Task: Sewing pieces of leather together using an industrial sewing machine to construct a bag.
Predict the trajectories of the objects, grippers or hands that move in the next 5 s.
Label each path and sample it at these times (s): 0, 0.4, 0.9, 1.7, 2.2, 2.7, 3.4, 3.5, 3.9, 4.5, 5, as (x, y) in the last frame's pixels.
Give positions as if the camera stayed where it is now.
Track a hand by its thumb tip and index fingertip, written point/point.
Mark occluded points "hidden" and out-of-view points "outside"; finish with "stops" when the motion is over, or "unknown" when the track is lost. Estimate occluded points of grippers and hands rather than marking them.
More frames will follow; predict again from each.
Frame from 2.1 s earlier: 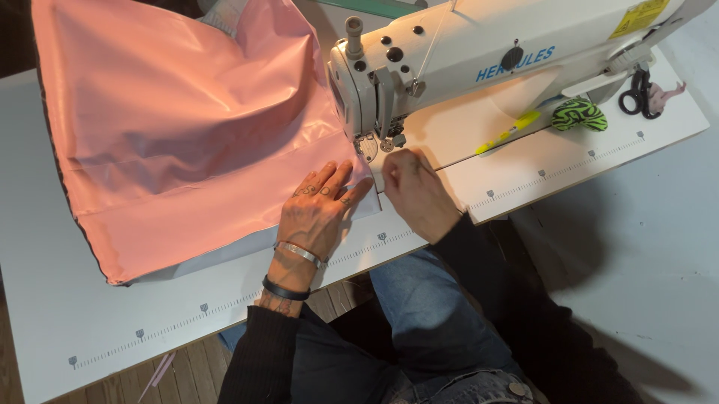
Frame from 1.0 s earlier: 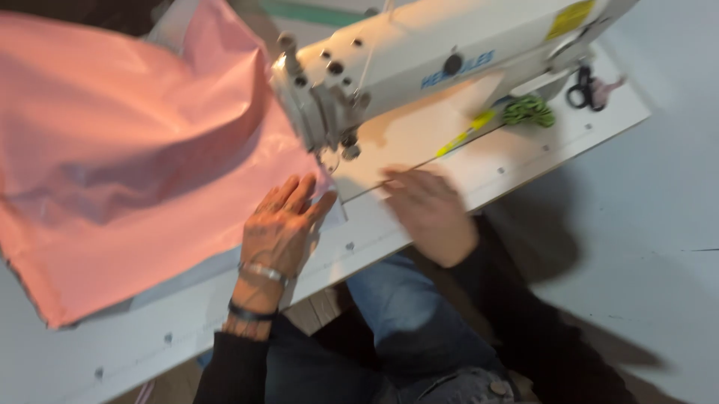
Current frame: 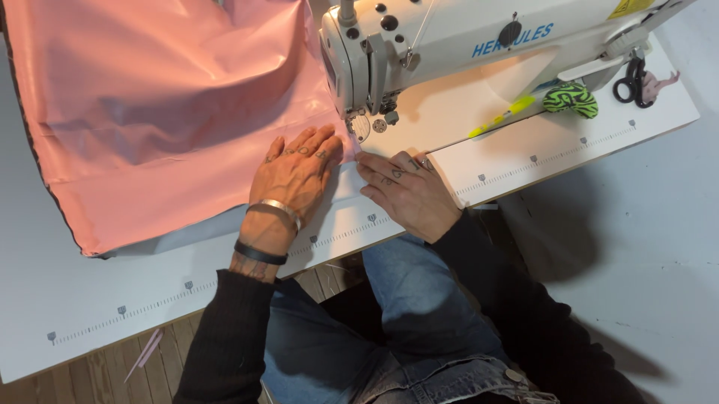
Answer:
pink, white and black leather bag: (174, 112) (169, 110) (167, 104) (236, 89) (241, 71) (220, 53) (228, 61) (228, 63) (235, 54) (262, 56) (242, 84)
left hand: (333, 161)/(337, 145) (329, 163)/(334, 140) (334, 159)/(334, 134) (324, 140)/(317, 131) (330, 144)/(324, 134) (311, 165)/(314, 145) (253, 163)/(228, 163) (259, 161)/(229, 160) (261, 147)/(231, 144) (265, 134)/(230, 128) (252, 142)/(233, 135)
right hand: (368, 194)/(363, 168) (365, 194)/(359, 169) (364, 187)/(361, 161) (386, 180)/(387, 161) (386, 171)/(390, 171) (553, 253)/(560, 214) (413, 199)/(416, 166) (409, 202)/(403, 174) (395, 210)/(382, 186) (399, 244)/(385, 220) (404, 240)/(388, 215)

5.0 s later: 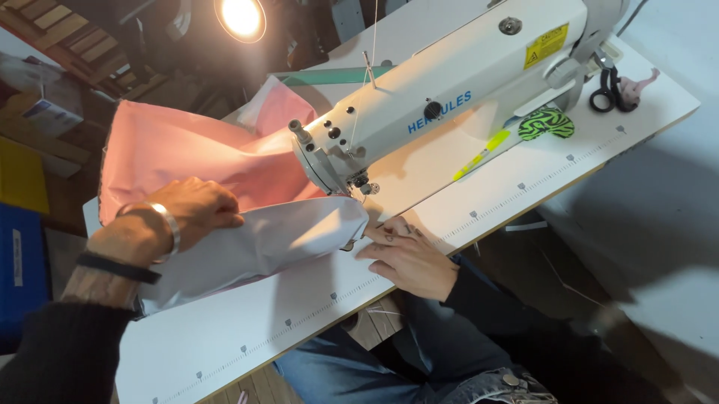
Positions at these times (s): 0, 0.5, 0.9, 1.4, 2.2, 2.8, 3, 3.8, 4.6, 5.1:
pink, white and black leather bag: (225, 185) (219, 193) (219, 204) (223, 227) (221, 239) (228, 236) (229, 232) (230, 241) (224, 256) (237, 269)
left hand: (239, 222)/(230, 219) (57, 197)/(86, 173) (99, 228)/(120, 202) (65, 246)/(91, 235) (60, 232)/(76, 225) (81, 235)/(83, 237) (75, 236)/(75, 234) unknown
right hand: (376, 272)/(360, 253) (373, 263)/(342, 242) (368, 252)/(359, 235) (364, 230)/(369, 203) (360, 279)/(370, 234) (372, 295)/(368, 263) (368, 287)/(368, 248) (394, 291)/(376, 305) (379, 296)/(397, 309) (387, 300)/(405, 315)

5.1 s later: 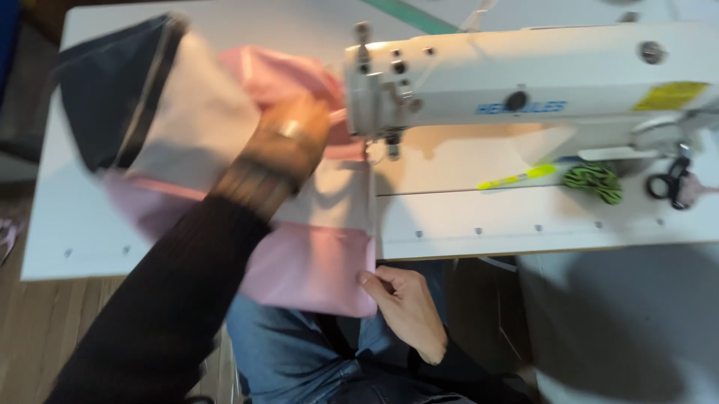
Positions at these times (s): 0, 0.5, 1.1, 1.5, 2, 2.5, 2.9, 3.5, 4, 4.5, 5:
pink, white and black leather bag: (219, 168) (184, 174) (203, 137) (210, 155) (218, 168) (223, 164) (233, 170) (226, 170) (230, 171) (234, 168) (232, 163)
left hand: (318, 156)/(306, 154) (295, 107)/(299, 94) (324, 100)/(333, 75) (324, 106)/(335, 83) (330, 173)/(350, 144) (325, 168)/(350, 149) (327, 166)/(351, 150) (327, 166)/(349, 153) (328, 165)/(349, 149) (328, 163)/(350, 146) (323, 158)/(349, 145)
right hand: (363, 273)/(373, 295) (356, 271)/(353, 293) (338, 266)/(341, 306) (332, 269)/(352, 300) (336, 264)/(357, 251) (338, 262)/(353, 226) (341, 265)/(352, 235) (342, 291)/(341, 262) (354, 281)/(354, 258) stops

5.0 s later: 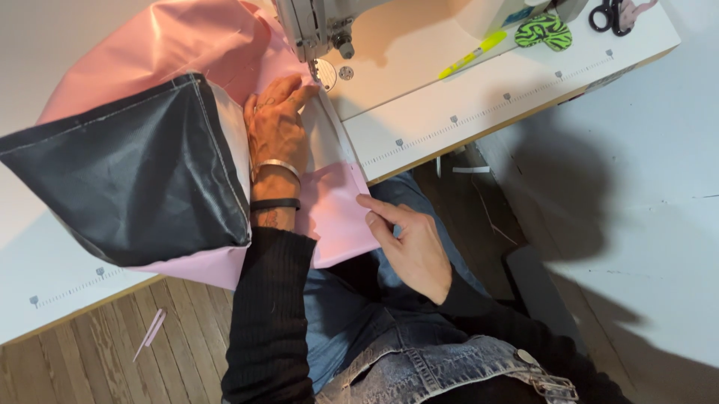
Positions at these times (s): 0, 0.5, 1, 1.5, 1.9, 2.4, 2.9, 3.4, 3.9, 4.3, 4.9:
pink, white and black leather bag: (197, 140) (196, 142) (194, 131) (179, 117) (176, 110) (183, 108) (178, 112) (174, 105) (177, 94) (175, 90) (163, 78)
left hand: (294, 111)/(317, 89) (292, 110)/(315, 88) (289, 107)/(312, 83) (280, 92)/(301, 69) (279, 77)/(299, 51) (307, 141)/(324, 103) (304, 128)/(319, 102) (310, 130)/(319, 98) (298, 105)/(314, 89) (296, 93)/(311, 78) (305, 104)/(308, 73)
right hand: (371, 219)/(363, 197) (369, 217)/(361, 195) (368, 212)/(360, 190) (354, 197)/(346, 178) (353, 195)/(345, 178) (353, 188)/(347, 171) (351, 186)/(345, 170) (351, 181)/(345, 164) (350, 170)/(341, 156) (348, 160)/(338, 146) (346, 156)/(338, 145)

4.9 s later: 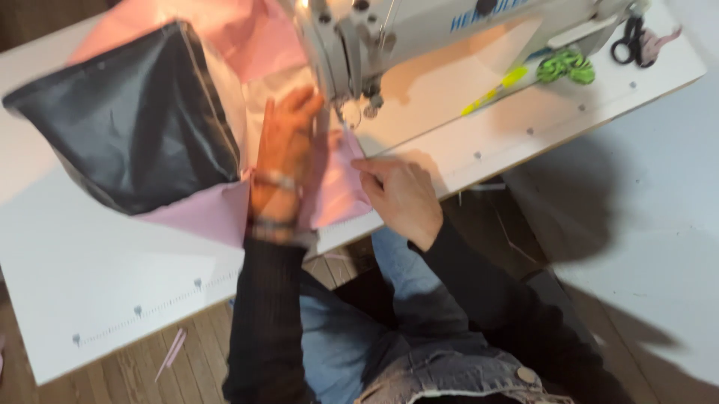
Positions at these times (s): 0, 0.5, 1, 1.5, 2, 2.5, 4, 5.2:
pink, white and black leather bag: (197, 112) (210, 123) (208, 132) (205, 127) (200, 125) (199, 122) (214, 146) (214, 144)
left hand: (325, 129)/(327, 100) (375, 204)/(365, 174) (368, 197)/(361, 163) (366, 194)/(359, 162) (364, 193)/(362, 164) (365, 187)/(361, 157) (360, 177)/(363, 161) (359, 178)/(361, 162)
right hand: (365, 179)/(357, 168) (389, 155)/(388, 143) (361, 133)/(356, 127) (370, 129)/(366, 126) (365, 117)/(363, 116) (364, 132)/(367, 118) (370, 142)/(382, 136) (362, 133)/(357, 129)

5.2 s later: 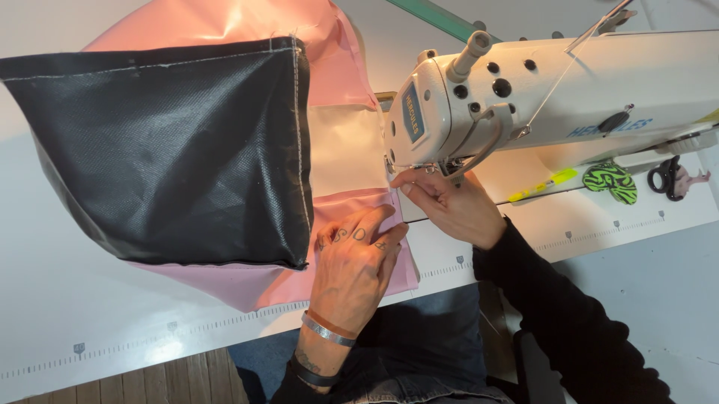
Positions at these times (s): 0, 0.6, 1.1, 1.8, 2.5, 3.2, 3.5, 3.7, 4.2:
pink, white and black leather bag: (242, 151) (251, 151) (243, 146) (268, 134) (265, 137) (256, 139) (262, 129) (262, 131) (258, 134)
left hand: (397, 248)/(404, 230) (401, 249)/(398, 240) (398, 259)/(410, 238) (419, 263)/(430, 240) (390, 249)/(408, 224) (380, 248)/(408, 208) (375, 242)/(407, 203) (382, 241)/(409, 203) (376, 242)/(406, 202)
right hand: (406, 190)/(401, 183) (408, 228)/(410, 222) (547, 238)/(570, 248) (655, 218)/(677, 228) (422, 265)/(417, 232) (416, 266)/(412, 234) stops

